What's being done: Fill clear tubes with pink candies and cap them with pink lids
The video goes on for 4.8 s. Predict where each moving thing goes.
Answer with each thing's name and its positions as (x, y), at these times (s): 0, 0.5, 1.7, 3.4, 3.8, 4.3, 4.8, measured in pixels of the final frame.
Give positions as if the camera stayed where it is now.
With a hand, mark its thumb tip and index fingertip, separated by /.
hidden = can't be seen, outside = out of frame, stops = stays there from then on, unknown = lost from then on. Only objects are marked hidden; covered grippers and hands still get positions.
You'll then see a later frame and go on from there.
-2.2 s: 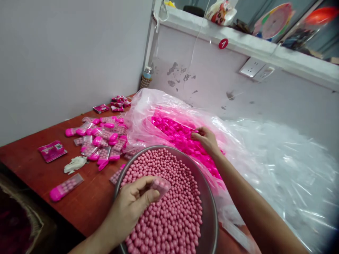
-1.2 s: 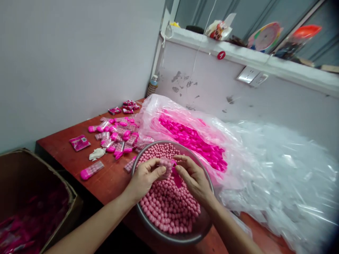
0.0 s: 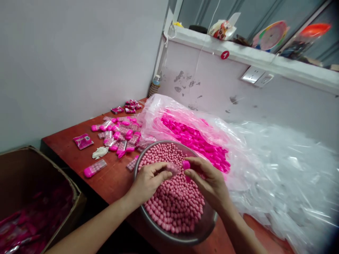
clear tube filled with pink candies: (171, 169) (169, 180) (166, 180) hidden hidden hidden hidden
pink flip-top lid: (186, 168) (177, 180) (175, 178) hidden hidden hidden hidden
left hand: (173, 172)/(178, 171) (172, 180)/(181, 176) (169, 178)/(176, 177) unknown
right hand: (184, 172)/(181, 161) (179, 185)/(178, 185) (176, 175)/(168, 173) outside outside outside outside

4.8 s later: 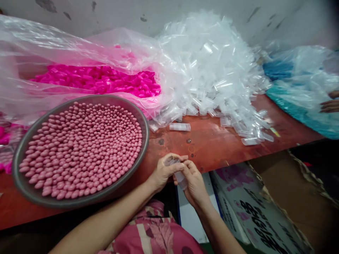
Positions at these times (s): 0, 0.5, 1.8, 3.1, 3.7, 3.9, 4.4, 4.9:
bunch of clear plastic tubes: (175, 168) (168, 162) (156, 152) (175, 164) (171, 157) (170, 157) (172, 157) (118, 135)
left hand: (183, 164)/(181, 159) (179, 160)/(174, 156) (165, 153)/(156, 140) (164, 161)/(161, 135) (182, 174)/(170, 139) (181, 178)/(171, 141) (182, 167)/(173, 146) (58, 176)/(57, 115)
right hand: (182, 166)/(182, 166) (193, 171)/(191, 167) (157, 132)/(160, 129) (178, 180)/(166, 147) (167, 168)/(168, 145) (165, 170)/(168, 143) (172, 171)/(172, 148) (111, 154)/(91, 124)

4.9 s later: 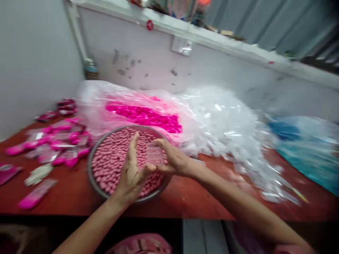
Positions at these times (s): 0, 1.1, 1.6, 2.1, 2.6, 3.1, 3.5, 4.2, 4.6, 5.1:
bunch of clear plastic tubes: (155, 155) (132, 149) (132, 146) (136, 146) stops
clear tube filled with pink candies: hidden hidden hidden (124, 149) (127, 151) (126, 147) (117, 150) (121, 150) (122, 150) (126, 148)
pink flip-top lid: hidden hidden hidden hidden hidden (137, 139) (132, 149) (132, 147) (136, 148) (131, 144)
left hand: (152, 167)/(141, 136) (107, 154)/(112, 148) (128, 150)/(127, 153) (124, 145)/(124, 146) (127, 151)/(129, 146) (123, 147)/(127, 142) (119, 146)/(124, 143) (125, 150)/(131, 142) (124, 150)/(130, 143) (126, 151)/(131, 145)
right hand: (156, 167)/(152, 144) (124, 160)/(124, 142) (125, 155)/(127, 139) (151, 132)/(149, 129) (173, 119)/(172, 118) (138, 141)/(135, 134) (131, 143)/(128, 141) (134, 150)/(124, 145) (137, 152)/(126, 149) (132, 148)/(129, 141)

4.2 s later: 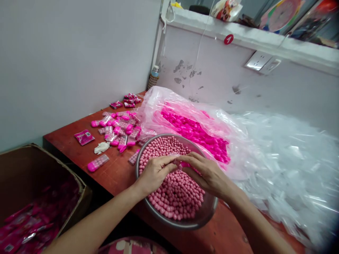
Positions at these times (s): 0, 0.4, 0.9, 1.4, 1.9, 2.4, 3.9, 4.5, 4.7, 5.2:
clear tube filled with pink candies: (174, 163) (174, 163) (179, 163) (173, 167) (168, 161) (173, 167) hidden hidden hidden hidden
pink flip-top lid: (185, 165) (188, 168) (186, 162) (179, 166) (176, 155) (180, 165) hidden hidden hidden hidden
left hand: (178, 165)/(186, 159) (176, 164)/(183, 159) (178, 166)/(184, 162) (175, 168)/(181, 164) (170, 156)/(174, 149) (176, 166)/(183, 159) (170, 157)/(173, 148) (177, 168)/(178, 164) (176, 167)/(177, 163) (182, 166)/(183, 163)
right hand: (187, 169)/(178, 159) (188, 172)/(179, 163) (186, 167)/(184, 157) (180, 171)/(177, 166) (190, 168)/(184, 152) (182, 163)/(174, 163) (174, 160)/(179, 163) (229, 151)/(224, 151) (227, 151)/(225, 151) (232, 152)/(230, 153)

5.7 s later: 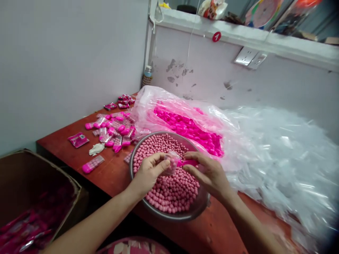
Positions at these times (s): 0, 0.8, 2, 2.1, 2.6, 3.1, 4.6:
clear tube filled with pink candies: (169, 165) (166, 163) (161, 162) (162, 161) (157, 159) (156, 156) (163, 166)
pink flip-top lid: (185, 163) (172, 161) (169, 158) (169, 156) (158, 178) (171, 170) (164, 162)
left hand: (174, 161)/(175, 159) (167, 164)/(173, 156) (159, 158)/(164, 151) (159, 160)/(165, 154) (158, 156)/(163, 152) (156, 155)/(158, 149) (164, 169)/(170, 169)
right hand: (186, 165)/(184, 159) (177, 163)/(171, 157) (182, 163)/(178, 156) (181, 160)/(178, 154) (179, 159)/(179, 159) (179, 166)/(176, 167) (171, 171)/(166, 169)

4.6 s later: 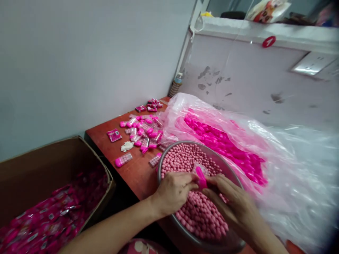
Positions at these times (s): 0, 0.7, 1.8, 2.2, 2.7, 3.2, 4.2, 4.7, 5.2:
clear tube filled with pink candies: (195, 180) (193, 183) (169, 134) hidden hidden hidden hidden hidden hidden
pink flip-top lid: (201, 178) (202, 181) (175, 126) hidden hidden hidden hidden hidden hidden
clear tube filled with pink candies: hidden hidden hidden hidden (199, 169) (199, 177) (202, 173) (195, 176) (191, 182)
pink flip-top lid: hidden hidden hidden hidden hidden hidden (205, 162) (200, 167) (196, 176)
left hand: (198, 184)/(203, 185) (196, 182)/(204, 185) (175, 131)/(173, 128) (189, 151)/(188, 144) (198, 170)/(202, 162) (199, 174)/(199, 168) (199, 174)/(204, 170) (198, 178)/(204, 176) (192, 182)/(196, 186)
right hand: (206, 189)/(201, 185) (204, 188)/(193, 164) (210, 182)/(222, 159) (206, 176)/(206, 168) (204, 169)/(204, 172) (251, 161)/(244, 159) (214, 169)/(213, 166) (205, 179)/(203, 168) (201, 186)/(198, 182)

